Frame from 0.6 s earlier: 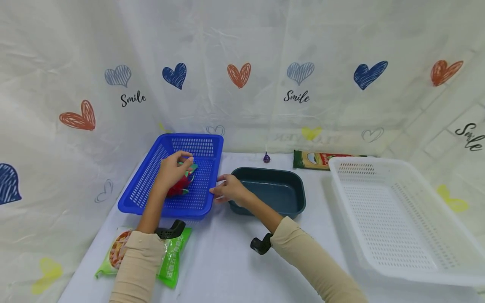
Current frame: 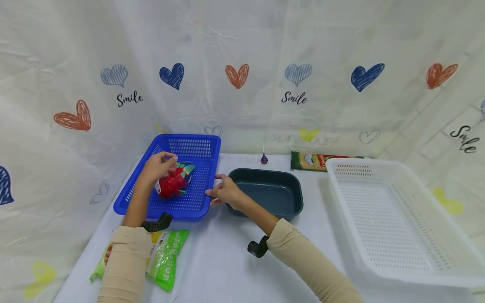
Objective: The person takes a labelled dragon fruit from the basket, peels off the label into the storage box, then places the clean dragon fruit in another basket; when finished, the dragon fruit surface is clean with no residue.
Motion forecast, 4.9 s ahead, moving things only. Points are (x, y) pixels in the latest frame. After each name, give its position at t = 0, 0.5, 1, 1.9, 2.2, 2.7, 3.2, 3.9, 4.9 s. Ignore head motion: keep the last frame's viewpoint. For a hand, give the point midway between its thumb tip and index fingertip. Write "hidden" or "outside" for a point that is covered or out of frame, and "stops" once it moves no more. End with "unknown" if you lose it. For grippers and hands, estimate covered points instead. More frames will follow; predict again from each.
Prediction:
red dragon fruit with green scales: (174, 181) (174, 181) (174, 181) (176, 180) (178, 182) (180, 184) (183, 184) (184, 177) (197, 158)
white and red sticker label: (158, 187) (158, 187) (158, 187) (160, 188) (164, 188) (168, 192) (172, 191) (173, 186) (184, 175)
left hand: (182, 157) (165, 156) (168, 167) (174, 171) (177, 172) (183, 176) (186, 178) (182, 171) (191, 153)

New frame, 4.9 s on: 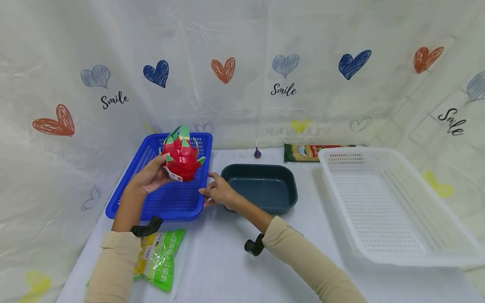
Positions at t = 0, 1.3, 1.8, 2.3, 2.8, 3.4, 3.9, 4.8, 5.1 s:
red dragon fruit with green scales: (182, 157) (226, 173) (236, 183) (241, 179) (245, 177) (243, 175) (243, 170) stops
white and red sticker label: (174, 175) (216, 197) (232, 209) (241, 196) (247, 195) (248, 189) (253, 177) stops
left hand: (181, 152) (214, 157) (222, 168) (229, 164) (235, 162) (240, 167) (239, 163) (235, 161) (235, 161)
right hand: (209, 183) (230, 188) (251, 179) (275, 165) (264, 174) (265, 173) (276, 173) (271, 185) (271, 185)

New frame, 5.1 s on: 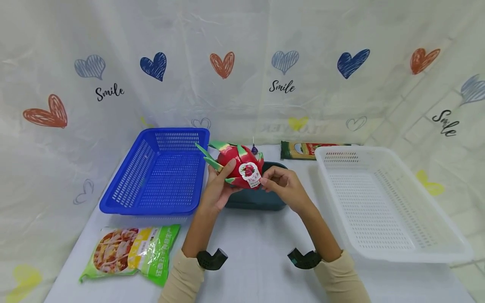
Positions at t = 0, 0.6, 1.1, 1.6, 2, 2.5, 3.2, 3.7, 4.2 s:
white and red sticker label: (250, 174) (252, 177) (253, 180) stops
right hand: (269, 181) (266, 187) (269, 190) (270, 190) (271, 191) (267, 190) (269, 187) (272, 187) (274, 190)

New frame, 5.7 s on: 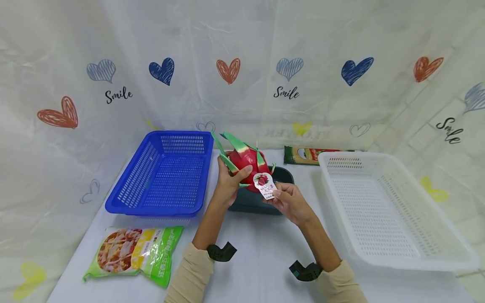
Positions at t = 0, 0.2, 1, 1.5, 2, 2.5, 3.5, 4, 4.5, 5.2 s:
red dragon fruit with green scales: (248, 167) (248, 166) (241, 162) (232, 158) (233, 157) (233, 158) (235, 161) (237, 162) (237, 164) (239, 167)
white and red sticker label: (265, 185) (266, 185) (269, 187) (266, 178) (257, 180) (256, 188) (261, 190) stops
left hand: (248, 159) (249, 158) (236, 151) (225, 147) (226, 146) (227, 149) (231, 150) (232, 152) (233, 152) (236, 155)
right hand: (282, 196) (282, 196) (286, 195) (282, 183) (269, 182) (268, 189) (273, 194) (275, 191) (268, 190) (274, 194)

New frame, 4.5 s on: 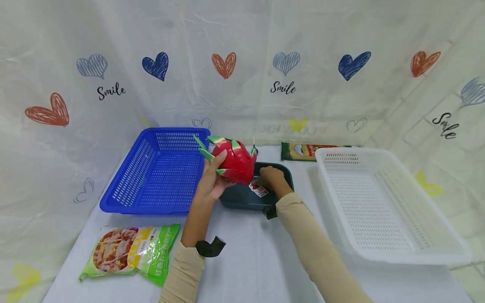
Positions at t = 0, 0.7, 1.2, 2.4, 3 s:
red dragon fruit with green scales: (234, 162) (236, 165) (237, 165) (244, 170) hidden
left hand: (230, 149) (232, 152) (234, 154) (242, 159) unknown
right hand: (265, 187) (271, 191) (269, 184) (444, 195) unknown

